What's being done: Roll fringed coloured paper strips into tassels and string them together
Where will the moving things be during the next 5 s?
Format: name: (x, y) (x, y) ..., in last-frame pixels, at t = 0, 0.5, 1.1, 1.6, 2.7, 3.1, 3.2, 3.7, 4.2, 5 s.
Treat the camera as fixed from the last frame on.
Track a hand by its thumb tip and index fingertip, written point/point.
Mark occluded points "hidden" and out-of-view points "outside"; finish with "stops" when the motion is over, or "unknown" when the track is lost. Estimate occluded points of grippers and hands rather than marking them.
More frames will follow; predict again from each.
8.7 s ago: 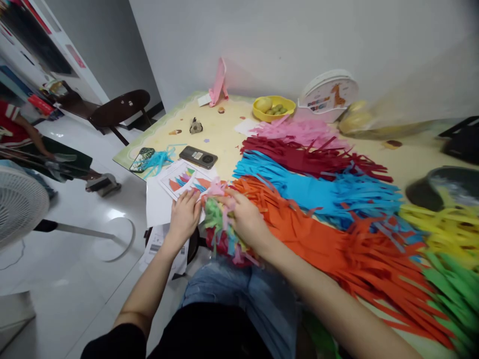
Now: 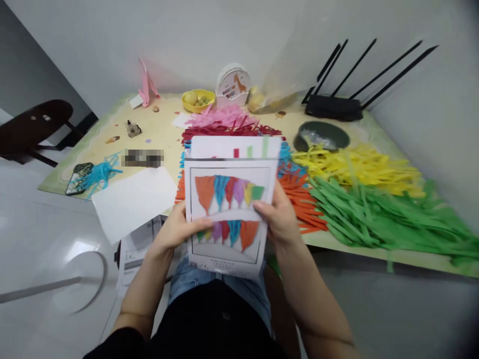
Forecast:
packet printed with tassel garland picture: (228, 204) (224, 172) (229, 168) (231, 196) (229, 218) (222, 218) (227, 216) (227, 221) (227, 230) (230, 238)
left hand: (212, 215)/(203, 193) (220, 185)/(211, 172) (221, 186)/(214, 178) (216, 216)/(211, 208) (228, 229)/(222, 217) (217, 217)/(210, 212) (219, 216)/(212, 210) (203, 192)/(200, 183) (201, 196)/(204, 196) (209, 203)/(202, 198)
right hand: (250, 200)/(253, 173) (233, 185)/(237, 173) (244, 169)/(246, 155) (268, 173)/(267, 160) (222, 209)/(221, 197) (259, 192)/(270, 173) (252, 195)/(264, 179) (253, 197)/(257, 190) (253, 201)/(252, 201) (252, 205)/(252, 206)

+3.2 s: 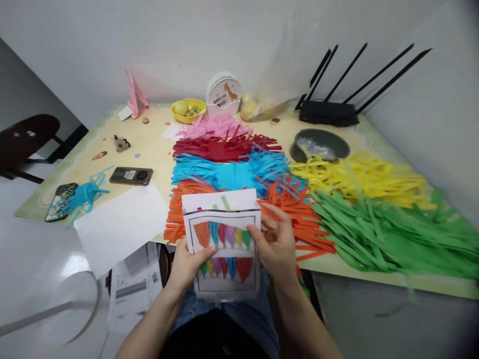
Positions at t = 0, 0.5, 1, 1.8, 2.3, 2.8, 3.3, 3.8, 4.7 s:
packet printed with tassel garland picture: (223, 247) (224, 257) (224, 266) (227, 276) (227, 278) (227, 278) (227, 279) (227, 278) (230, 284)
left hand: (215, 247)/(208, 236) (195, 222)/(191, 210) (193, 225)/(197, 224) (202, 235)/(195, 225) (201, 239)/(201, 241) (200, 245)/(205, 232) (198, 238)/(199, 236) (198, 235)/(195, 238) (208, 242)/(213, 237)
right hand: (250, 224)/(263, 204) (252, 224)/(255, 216) (251, 228)/(251, 227) (250, 235)/(251, 233) (254, 238)/(253, 234) (253, 238)/(252, 235) (251, 241)/(256, 237) (252, 239)/(249, 233) (251, 246)/(236, 237)

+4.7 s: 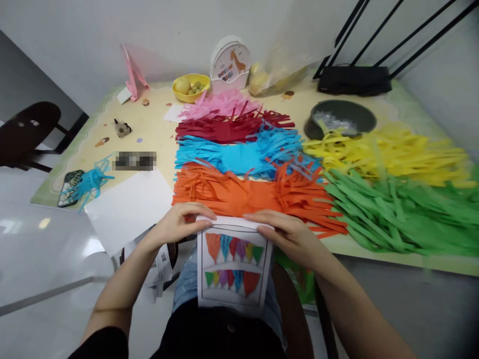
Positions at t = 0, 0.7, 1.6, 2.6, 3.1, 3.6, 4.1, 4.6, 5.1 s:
packet printed with tassel garland picture: (234, 262) (236, 264) (237, 267) (237, 266) (234, 266) (212, 263) (133, 278) (150, 266) (151, 265)
left hand: (211, 223)/(217, 219) (219, 222)/(228, 223) (214, 234)/(230, 230) (254, 237)/(262, 226) (254, 236)/(257, 230) (210, 240)/(215, 223) (142, 254)/(150, 249) (160, 239)/(165, 238) (160, 238)/(166, 238)
right hand: (256, 227)/(240, 219) (259, 224)/(245, 223) (265, 239)/(245, 231) (259, 248)/(248, 207) (254, 247)/(246, 202) (238, 234)/(223, 223) (172, 207)/(167, 204) (161, 208)/(151, 204) (159, 203)/(147, 198)

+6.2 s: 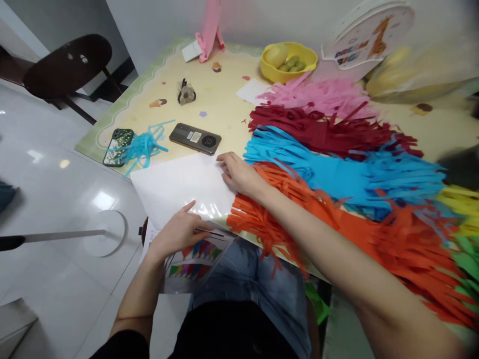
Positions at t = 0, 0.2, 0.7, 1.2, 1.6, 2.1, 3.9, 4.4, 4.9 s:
packet printed with tassel garland picture: (195, 260) (194, 260) (194, 261) (245, 285) (357, 312) (372, 325) (323, 244) hidden hidden
left hand: (211, 232)/(216, 232) (212, 232)/(216, 231) (210, 232)/(215, 230) (242, 260)/(253, 249) (352, 255)/(344, 242) (365, 268)/(377, 268) (302, 267)/(273, 241) (346, 288)/(350, 276) (337, 234)/(346, 219)
right hand: (227, 174)/(215, 163) (225, 171)/(213, 164) (226, 173)/(213, 165) (305, 179)/(318, 152) (449, 292)/outside (395, 274)/(415, 254) (351, 289)/(343, 269) unknown

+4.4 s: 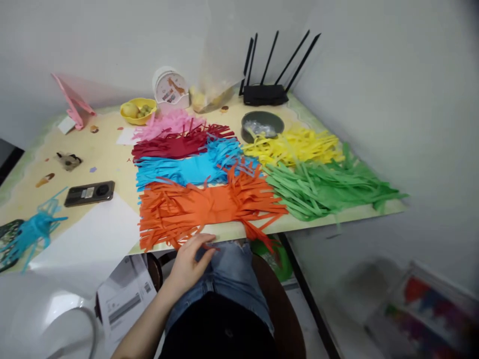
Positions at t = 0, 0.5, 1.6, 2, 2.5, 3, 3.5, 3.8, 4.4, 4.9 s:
dark grey phone with round camera: (90, 193) (90, 193) (100, 183) (92, 186) stops
orange fringed paper sheet: (206, 204) (206, 204) (206, 204) (214, 207) (221, 207) (219, 206) (213, 207) (195, 178) (116, 98) (165, 186)
left hand: (215, 250)/(217, 239) (201, 217)/(203, 204) (115, 185)/(105, 175) (204, 218)/(207, 210) (218, 219)/(211, 215) (208, 207)/(210, 206) (209, 202)/(210, 198) (191, 162)/(193, 163) (138, 147)/(138, 148) (156, 178)/(154, 182)

